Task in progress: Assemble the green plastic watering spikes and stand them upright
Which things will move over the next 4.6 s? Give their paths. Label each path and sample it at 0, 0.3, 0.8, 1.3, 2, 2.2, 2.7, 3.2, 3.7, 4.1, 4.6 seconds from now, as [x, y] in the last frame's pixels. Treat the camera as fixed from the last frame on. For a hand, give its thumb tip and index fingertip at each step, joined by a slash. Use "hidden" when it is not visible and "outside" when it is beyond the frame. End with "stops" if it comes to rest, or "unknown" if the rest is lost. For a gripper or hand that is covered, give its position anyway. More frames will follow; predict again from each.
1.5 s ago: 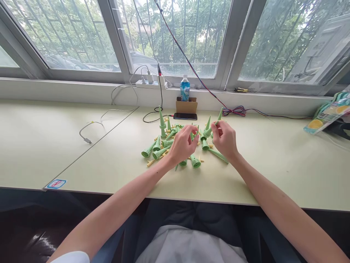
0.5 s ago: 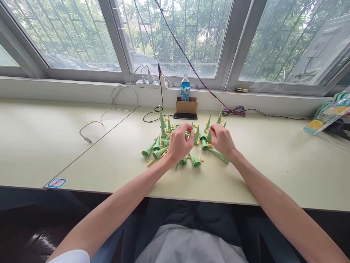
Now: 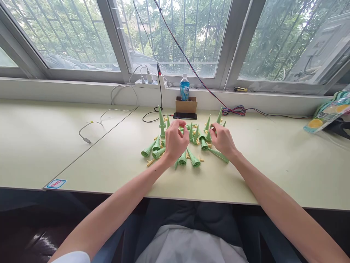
green plastic watering spike: [177, 164] [177, 164] [177, 164] [178, 157] [179, 149] [179, 148] [178, 140] [180, 140] [180, 140] [181, 140] [184, 140]
left hand: [187, 128]/[187, 127] [184, 128]/[186, 127] [180, 132]/[182, 133] [185, 146]/[178, 147] [183, 138]/[180, 139] [182, 137]/[179, 139] [184, 125]/[178, 129] [185, 122]/[177, 133] [184, 121]/[173, 134] stops
right hand: [210, 130]/[209, 130] [211, 127]/[211, 122] [191, 154]/[189, 156] [190, 141]/[190, 144] [188, 157]/[185, 152] [191, 157]/[184, 150] [189, 157]/[182, 149] [188, 157]/[186, 153] [187, 155]/[186, 154] [187, 152]/[188, 157] [190, 142]/[188, 145]

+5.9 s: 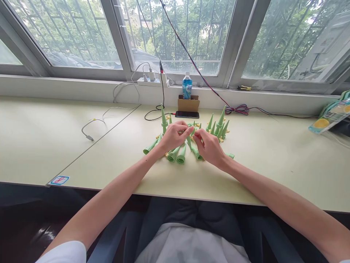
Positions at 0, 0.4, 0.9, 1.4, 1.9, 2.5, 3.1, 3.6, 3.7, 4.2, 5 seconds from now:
left hand: [194, 128]/[187, 140] [195, 134]/[188, 140] [195, 145]/[190, 141] [195, 144]/[189, 140] [196, 144]/[189, 140] [197, 143]/[189, 140] [196, 143]/[190, 139] [196, 142]/[189, 139] [196, 142]/[189, 139] [196, 141]/[188, 139] [193, 142]/[188, 141]
right hand: [195, 137]/[196, 141] [196, 137]/[196, 141] [195, 136]/[197, 140] [195, 135]/[198, 139] [195, 134]/[197, 138] [196, 133]/[198, 140] [197, 133]/[200, 142] [196, 133]/[201, 143] [196, 133]/[201, 144] [195, 134]/[203, 145] [193, 137]/[196, 146]

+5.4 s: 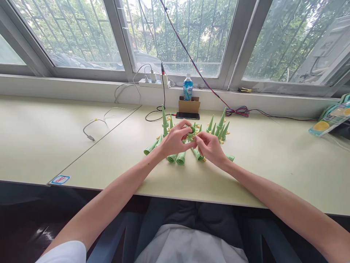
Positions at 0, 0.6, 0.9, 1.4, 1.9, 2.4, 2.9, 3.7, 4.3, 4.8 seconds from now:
green plastic watering spike: [191, 134] [191, 132] [190, 133] [189, 136] [193, 126] [193, 126] [194, 123] [193, 131] stops
small yellow valve: [195, 137] [196, 137] [196, 135] [195, 136] [196, 134] [198, 133] [199, 132] [198, 134] stops
left hand: [196, 141]/[190, 139] [196, 141]/[194, 136] [185, 121]/[185, 130] [193, 126]/[180, 141] [195, 131]/[195, 142] [195, 132]/[197, 137] [196, 132]/[194, 140] [198, 140]/[193, 140] [197, 140]/[194, 142] [197, 138]/[195, 138]
right hand: [195, 137]/[196, 144] [198, 135]/[197, 139] [199, 136]/[196, 138] [199, 137]/[194, 138] [197, 140]/[194, 142] [197, 138]/[196, 144] [203, 133]/[202, 141] [202, 133]/[200, 139] [200, 133]/[204, 143] [199, 133]/[200, 140]

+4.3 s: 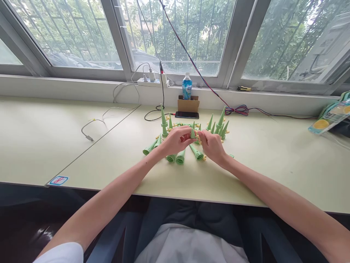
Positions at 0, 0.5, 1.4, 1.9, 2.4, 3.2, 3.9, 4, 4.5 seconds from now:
right hand: [199, 132]/[203, 142] [198, 132]/[199, 139] [198, 133]/[199, 137] [199, 132]/[205, 143] [198, 132]/[202, 140] [196, 134]/[194, 134] [196, 135]/[197, 141] [196, 135]/[198, 142] [198, 134]/[203, 144]

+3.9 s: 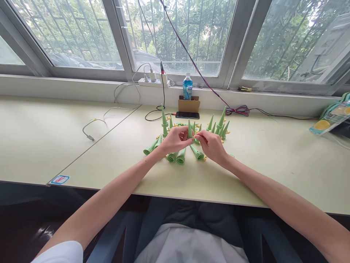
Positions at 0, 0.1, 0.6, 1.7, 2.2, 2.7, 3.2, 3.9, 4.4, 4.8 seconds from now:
right hand: [197, 135]/[198, 141] [197, 135]/[199, 142] [198, 134]/[203, 144] [197, 136]/[198, 139] [198, 135]/[205, 145] [199, 133]/[207, 145] [197, 135]/[197, 136] [197, 136]/[193, 136] [196, 137]/[196, 141] [198, 136]/[203, 144]

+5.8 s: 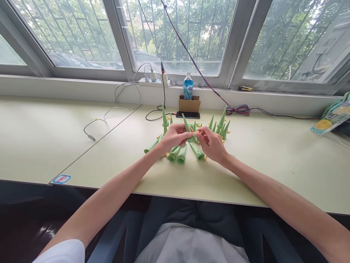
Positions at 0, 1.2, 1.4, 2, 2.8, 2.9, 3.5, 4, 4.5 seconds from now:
green plastic watering spike: [188, 128] [192, 133] [192, 132] [192, 134] [189, 129] [189, 129] [189, 132] stops
left hand: [195, 134]/[193, 136] [195, 143]/[195, 144] [196, 143]/[195, 143] [196, 144]/[196, 143] [197, 137]/[195, 138] [197, 137]/[195, 137] [196, 139]/[193, 139] [194, 142]/[195, 140] [193, 140]/[193, 140]
right hand: [197, 135]/[197, 135] [198, 135]/[206, 145] [198, 134]/[207, 144] [199, 135]/[207, 144] [197, 135]/[197, 132] [197, 135]/[195, 132] [197, 137]/[196, 139] [198, 136]/[203, 143] [197, 133]/[202, 143]

